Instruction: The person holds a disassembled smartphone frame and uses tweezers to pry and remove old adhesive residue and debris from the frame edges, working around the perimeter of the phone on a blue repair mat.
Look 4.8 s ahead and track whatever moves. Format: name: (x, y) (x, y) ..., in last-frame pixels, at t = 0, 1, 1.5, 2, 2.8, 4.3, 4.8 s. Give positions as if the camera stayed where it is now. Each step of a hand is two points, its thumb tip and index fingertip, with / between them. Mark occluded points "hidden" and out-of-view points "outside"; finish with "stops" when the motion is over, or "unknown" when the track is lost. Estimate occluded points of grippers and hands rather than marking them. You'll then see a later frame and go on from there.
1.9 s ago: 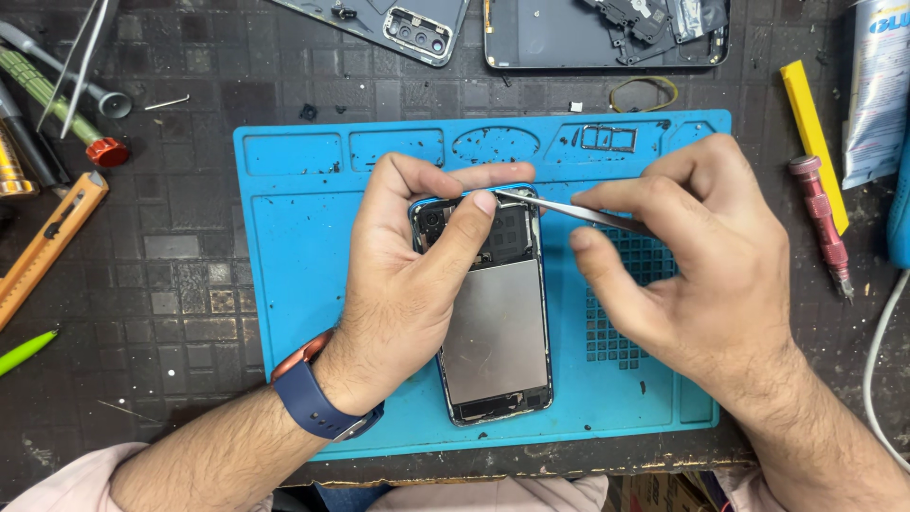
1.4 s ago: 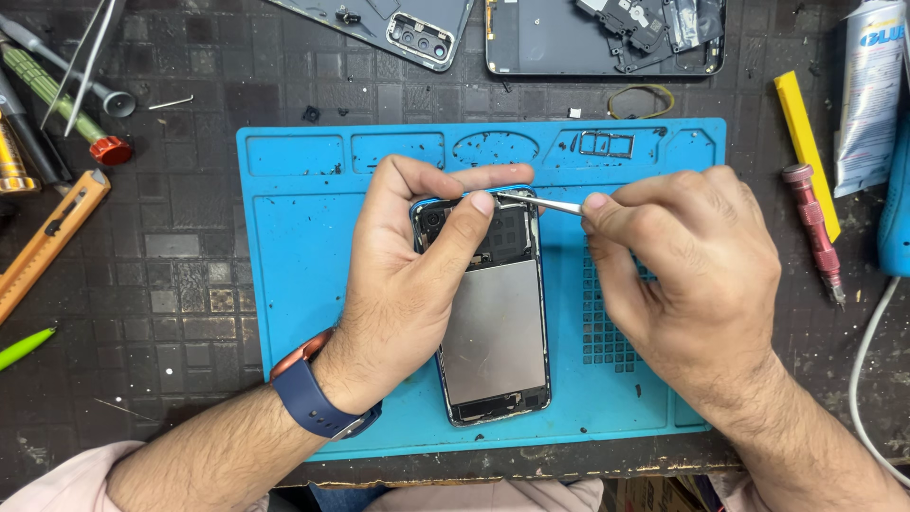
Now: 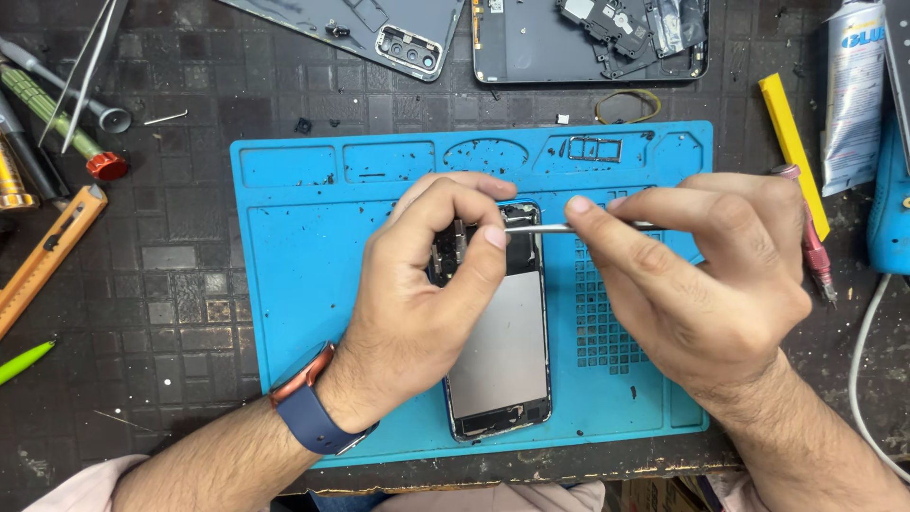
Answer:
metal tweezers: (572, 228) (629, 179) (593, 207) (622, 195) (719, 141) (658, 131) (636, 132)
left hand: (497, 234)/(493, 233) (487, 233)/(472, 246) (464, 195)/(472, 228) (445, 180)/(464, 182) (528, 273)/(493, 206) (515, 256)/(479, 205) (515, 258)/(472, 223)
right hand: (596, 219)/(579, 203) (646, 161)/(641, 168) (605, 198)/(604, 185) (624, 192)/(634, 163) (670, 276)/(768, 50) (603, 178)/(597, 150) (594, 167)/(590, 159)

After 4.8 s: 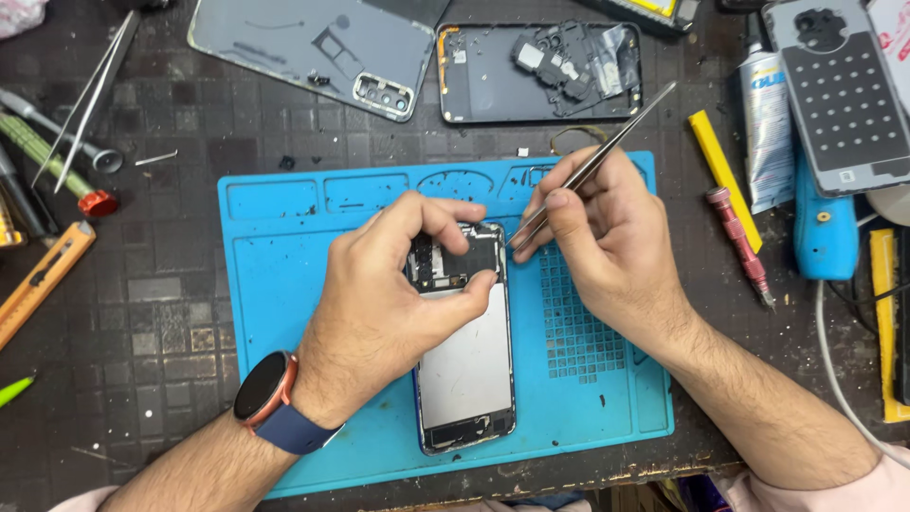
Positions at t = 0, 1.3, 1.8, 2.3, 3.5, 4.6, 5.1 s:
metal tweezers: (591, 162) (552, 186) (546, 191) (525, 211) (549, 209) (544, 208) (559, 221)
right hand: (556, 193)/(553, 187) (525, 231)/(528, 234) (520, 241)/(520, 246) (510, 263)/(513, 271) (527, 250)/(524, 256) (526, 254)/(521, 262) (529, 263)/(530, 270)

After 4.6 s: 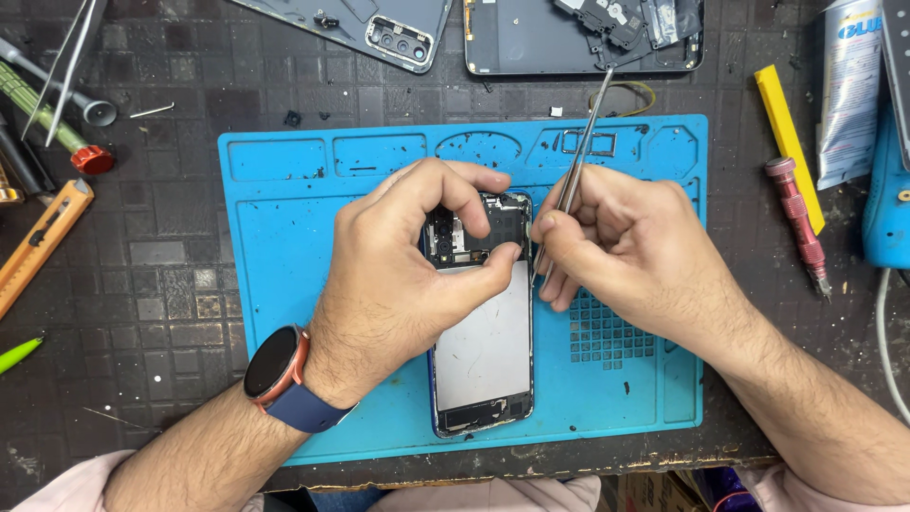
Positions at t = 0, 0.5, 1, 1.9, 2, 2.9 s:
metal tweezers: (572, 176) (587, 191) (554, 210) (574, 237) (583, 229) (641, 457)
right hand: (548, 226)/(542, 234) (552, 236)/(551, 244) (537, 259)/(540, 270) (552, 304)/(545, 291) (553, 295)/(546, 276) (589, 402)/(627, 410)

